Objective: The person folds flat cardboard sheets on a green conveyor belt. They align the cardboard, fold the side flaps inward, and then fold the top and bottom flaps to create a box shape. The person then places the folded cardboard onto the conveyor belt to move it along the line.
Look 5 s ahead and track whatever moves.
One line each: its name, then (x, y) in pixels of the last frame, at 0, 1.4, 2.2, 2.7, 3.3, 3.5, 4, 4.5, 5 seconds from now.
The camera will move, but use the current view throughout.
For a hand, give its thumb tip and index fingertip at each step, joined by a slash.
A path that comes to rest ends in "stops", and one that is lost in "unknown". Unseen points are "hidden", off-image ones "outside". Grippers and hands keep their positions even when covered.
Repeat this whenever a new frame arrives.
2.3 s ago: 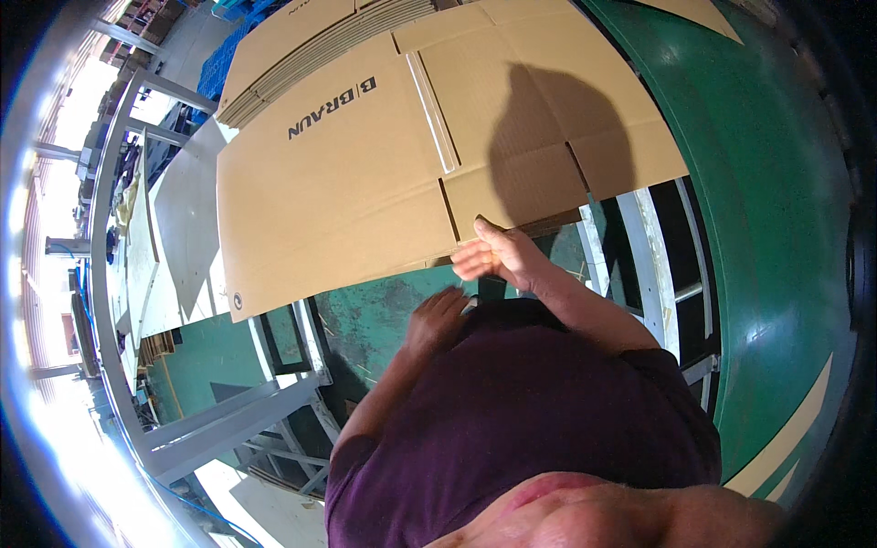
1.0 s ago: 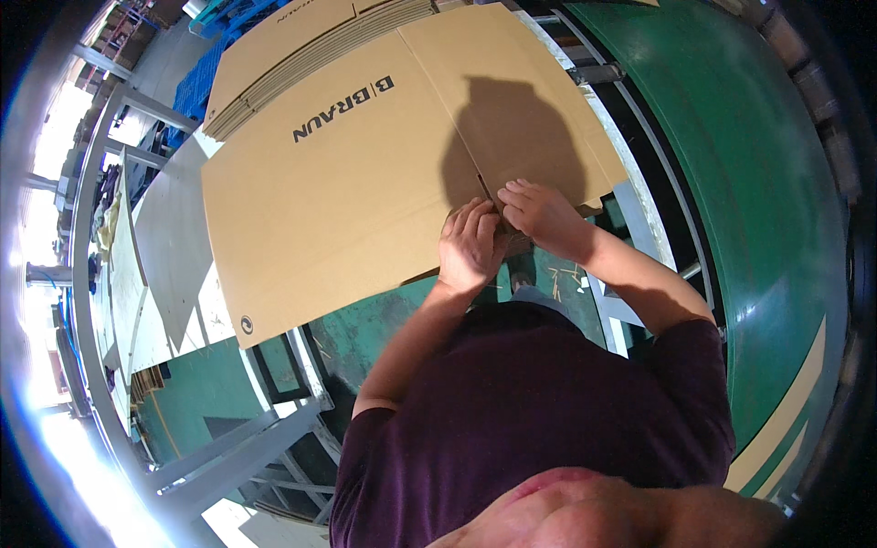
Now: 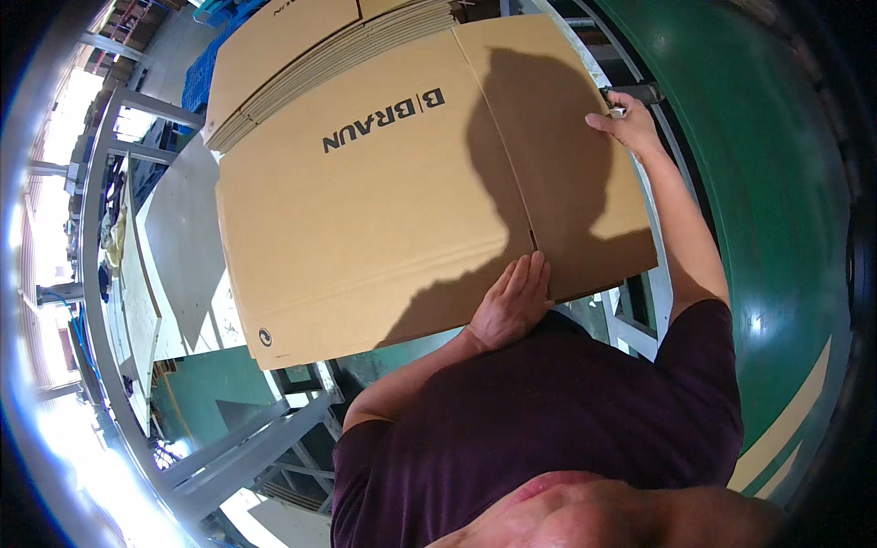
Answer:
B. Braun printed cardboard sheet: (425, 192) (386, 193) (395, 195) (402, 183) (375, 202) (367, 201) (394, 189) stops
B. Braun printed cardboard sheet: (791, 418) (791, 418) (791, 418) (791, 418) (723, 90) (722, 67) (754, 86) (742, 136) (700, 93)
left hand: (548, 304)/(545, 267) (532, 305)/(528, 280) (530, 307)/(527, 289) (520, 298)/(523, 270) (478, 322)/(478, 292) (475, 320)/(476, 294) (488, 307)/(490, 274) (499, 302)/(499, 269) (489, 310)/(493, 275)
right hand: (589, 116)/(592, 106) (456, 161)/(465, 118) (457, 164)/(464, 122) (465, 163)/(470, 129) (681, 157)/(686, 142) (667, 122)/(666, 108) (783, 196)/(784, 177) (844, 225)/(848, 228) (651, 151)/(647, 151)

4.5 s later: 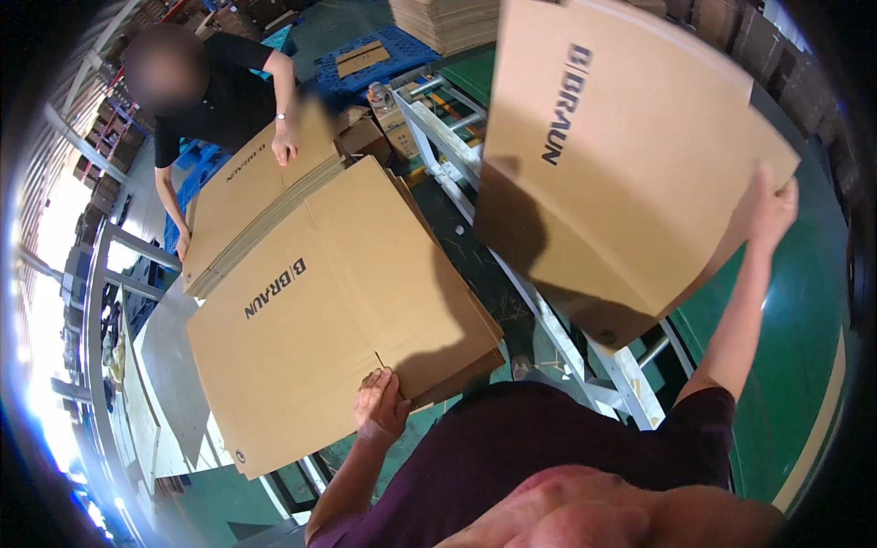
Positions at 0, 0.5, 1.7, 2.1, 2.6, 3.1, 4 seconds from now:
B. Braun printed cardboard sheet: (329, 315) (331, 318) (245, 464) stops
B. Braun printed cardboard sheet: (617, 164) (554, 151) (248, 400) (287, 387) (337, 341) (281, 378) (271, 348)
left hand: (406, 402)/(395, 376) (401, 410)/(392, 381) (430, 429)/(432, 416) (405, 427)/(400, 406) (440, 391)/(435, 374) (415, 396)/(408, 386) (387, 392)/(385, 383)
right hand: (758, 170)/(767, 167) (554, 220)/(554, 222) (360, 415)/(354, 423) (374, 427)/(371, 417) (625, 275)/(609, 260) (421, 378)/(401, 364) (406, 370)/(374, 342)

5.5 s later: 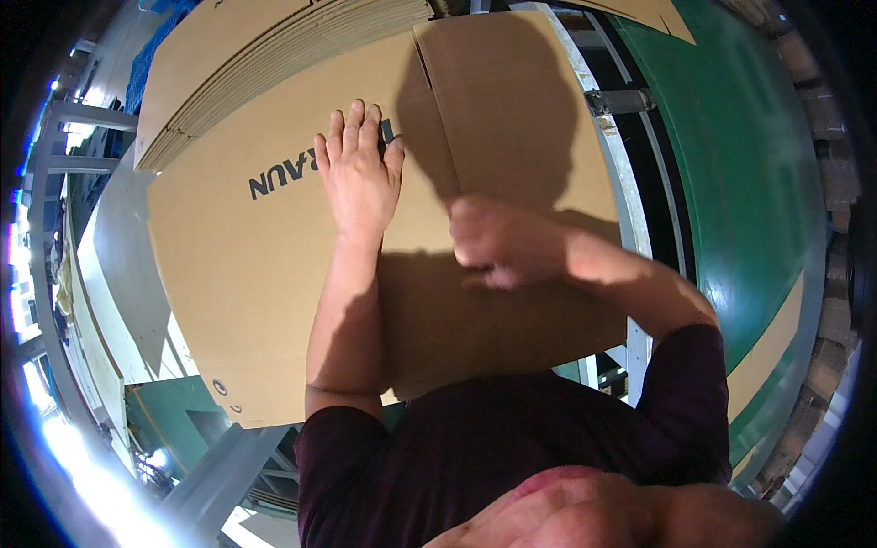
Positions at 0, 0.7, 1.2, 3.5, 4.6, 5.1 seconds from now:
B. Braun printed cardboard sheet: (391, 226) (396, 228) (395, 233) (353, 209) (365, 220) (218, 412)
B. Braun printed cardboard sheet: (770, 349) (770, 349) (770, 349) (790, 161) (670, 55) (503, 210)
left hand: (394, 140)/(373, 109) (393, 139)/(371, 108) (434, 182)/(421, 147) (447, 368)/(464, 346) (471, 370)/(484, 348) (489, 363)/(499, 345)
right hand: (473, 278)/(481, 259) (483, 259)/(479, 239) (545, 167)/(579, 131) (831, 279)/(832, 264) (732, 136)/(721, 126) (610, 363)/(599, 312)

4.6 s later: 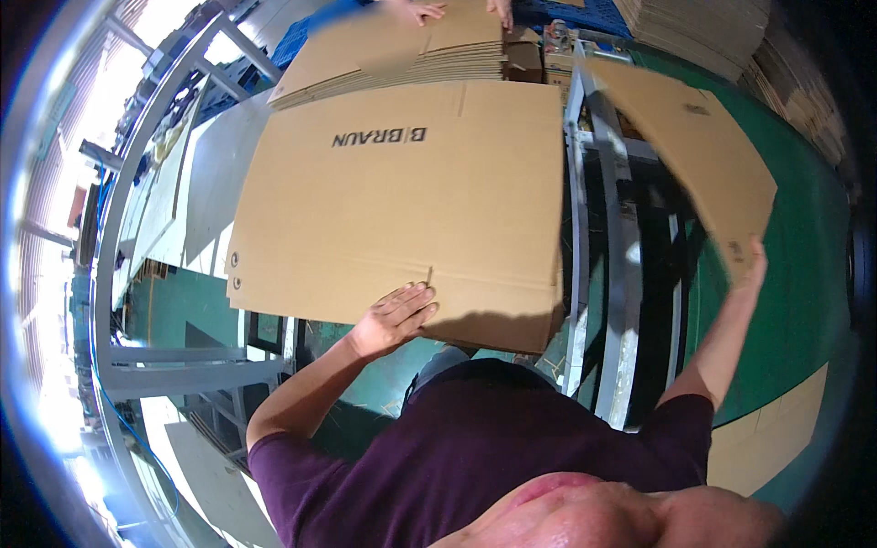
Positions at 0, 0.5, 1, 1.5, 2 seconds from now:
B. Braun printed cardboard sheet: (404, 205) (229, 266) (229, 266) (229, 266) hidden
B. Braun printed cardboard sheet: (699, 151) (488, 209) (458, 224) (481, 232) (423, 216)
left hand: (418, 330)/(433, 309) (432, 327)/(445, 311) (414, 360)/(422, 353) (460, 354)/(473, 341) (445, 343)/(447, 332)
right hand: (748, 233)/(740, 225) (510, 326)/(518, 285) (414, 318)/(407, 313) (582, 381)/(580, 355) (495, 341)/(487, 314)

